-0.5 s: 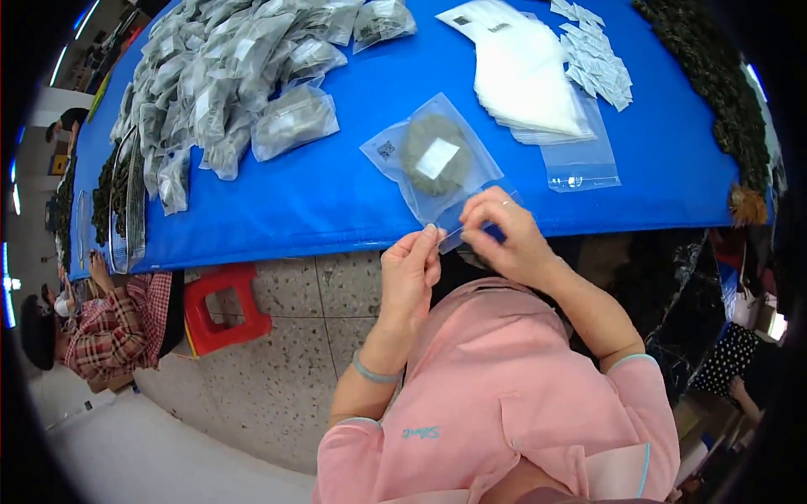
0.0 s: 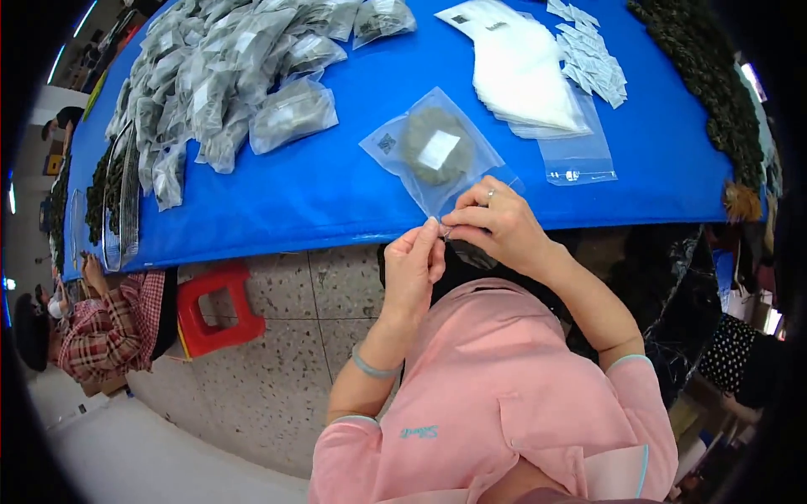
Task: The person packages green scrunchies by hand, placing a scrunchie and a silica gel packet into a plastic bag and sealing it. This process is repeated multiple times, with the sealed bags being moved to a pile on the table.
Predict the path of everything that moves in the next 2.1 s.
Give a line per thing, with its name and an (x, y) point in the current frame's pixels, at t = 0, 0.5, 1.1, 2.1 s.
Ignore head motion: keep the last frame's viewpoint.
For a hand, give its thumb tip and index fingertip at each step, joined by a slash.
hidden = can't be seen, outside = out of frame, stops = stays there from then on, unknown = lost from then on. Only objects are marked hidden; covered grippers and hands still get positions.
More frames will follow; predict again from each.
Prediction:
clear plastic bag with green scrunchie and silica packet: (438, 156) (436, 158) (467, 180) (459, 163)
left hand: (429, 221)/(442, 235) (434, 222)/(445, 237) (424, 218)/(425, 214) (443, 196)/(429, 160)
right hand: (457, 231)/(453, 225) (495, 224)/(503, 227) (579, 210)/(570, 197) (508, 170)/(500, 157)

